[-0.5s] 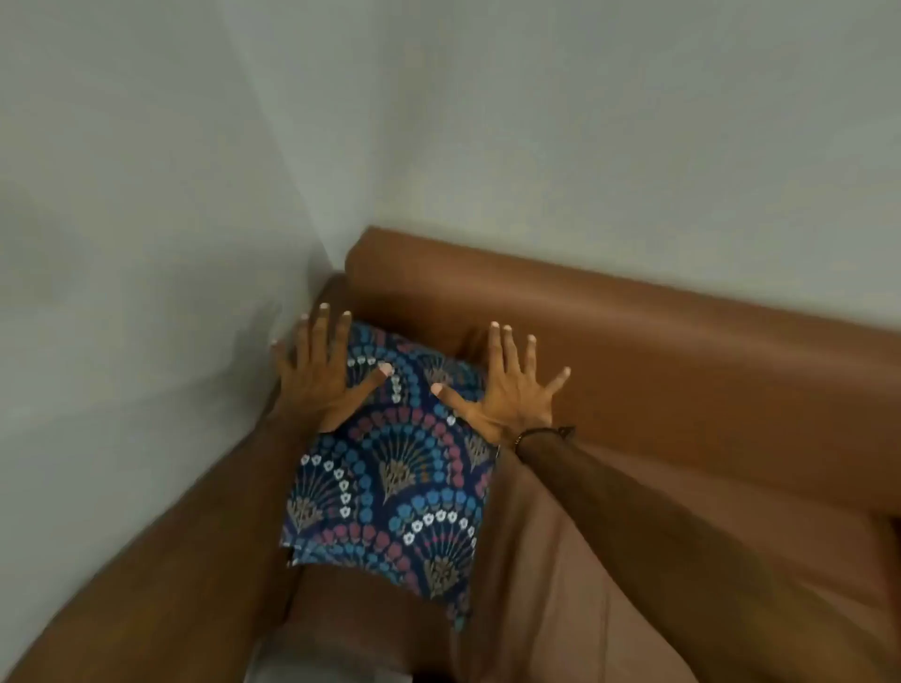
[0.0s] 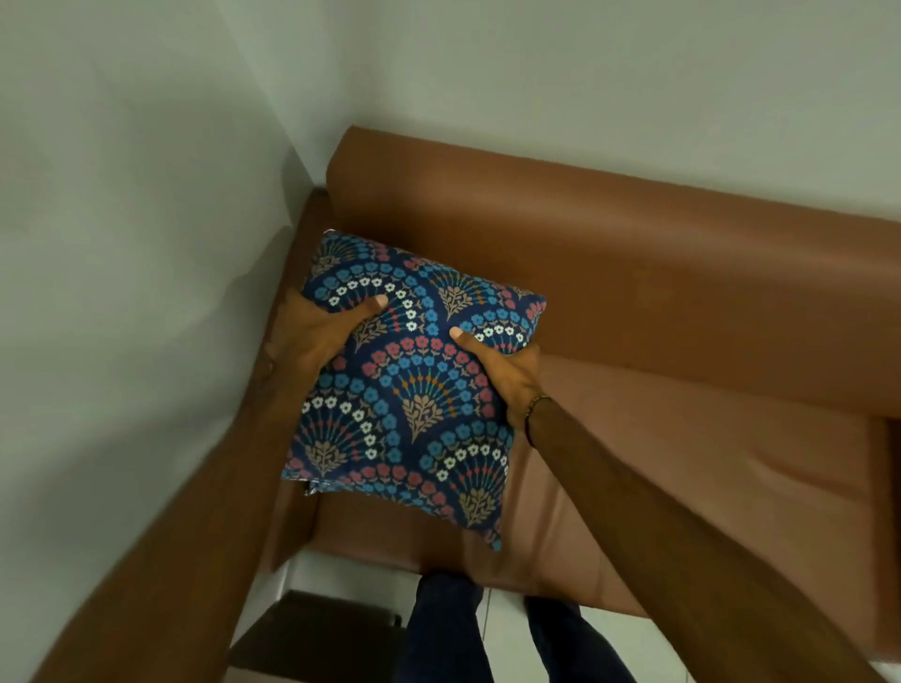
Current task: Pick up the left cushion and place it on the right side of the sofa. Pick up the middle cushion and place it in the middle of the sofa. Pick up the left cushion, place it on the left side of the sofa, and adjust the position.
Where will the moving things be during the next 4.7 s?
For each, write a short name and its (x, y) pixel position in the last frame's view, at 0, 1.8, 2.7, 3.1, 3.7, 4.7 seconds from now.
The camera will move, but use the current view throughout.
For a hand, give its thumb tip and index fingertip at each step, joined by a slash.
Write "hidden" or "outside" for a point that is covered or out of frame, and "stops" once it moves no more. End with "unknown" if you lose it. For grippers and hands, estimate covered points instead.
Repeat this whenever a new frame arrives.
blue fan-patterned cushion: (415, 387) (868, 405) stops
blue fan-patterned cushion: hidden (452, 411) (575, 366) (651, 365) (669, 370) (669, 370)
blue fan-patterned cushion: hidden hidden (407, 410) (407, 410) (407, 410) (411, 316)
left hand: (396, 294)/(322, 279) (580, 381)/(551, 346) (549, 361)/(479, 319) (626, 388)/(587, 344) (446, 403)/(418, 363) (392, 351)/(347, 303)
right hand: (458, 334)/(492, 342) (613, 417)/(635, 410) (618, 413)/(625, 387) (705, 410)/(738, 377) (500, 416)/(506, 425) (427, 374)/(459, 339)

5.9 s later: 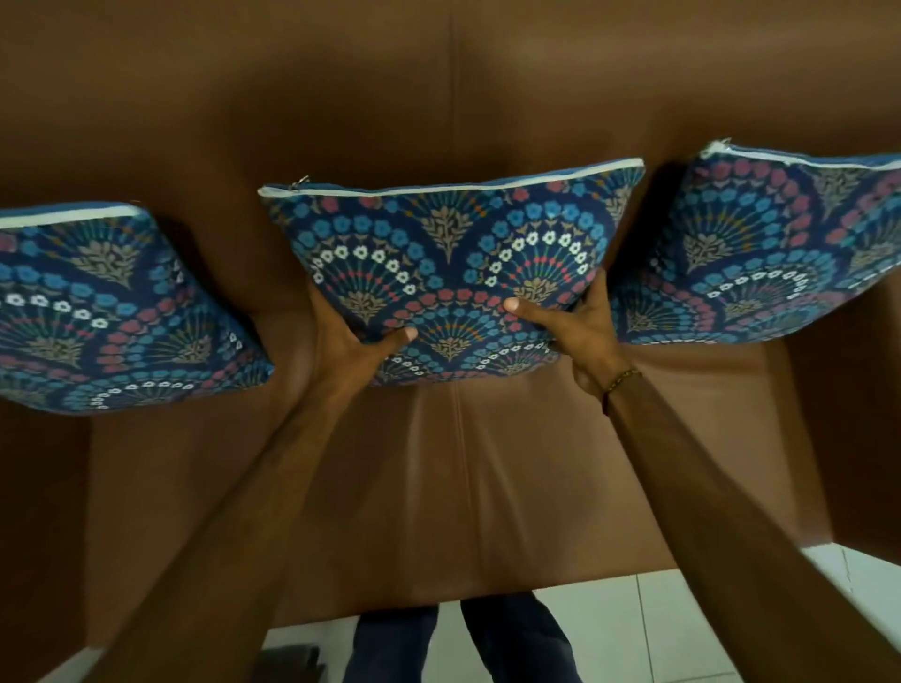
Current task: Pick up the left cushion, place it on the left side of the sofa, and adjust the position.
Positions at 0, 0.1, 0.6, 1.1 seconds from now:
blue fan-patterned cushion: (760, 251) (760, 251) (760, 251) (716, 248)
left hand: (410, 325)/(336, 276) (403, 326)/(332, 281) (498, 371)/(444, 359) (743, 295)/(664, 237)
right hand: (510, 312)/(560, 265) (500, 314)/(552, 273) (579, 324)/(639, 302) (859, 261)/(899, 254)

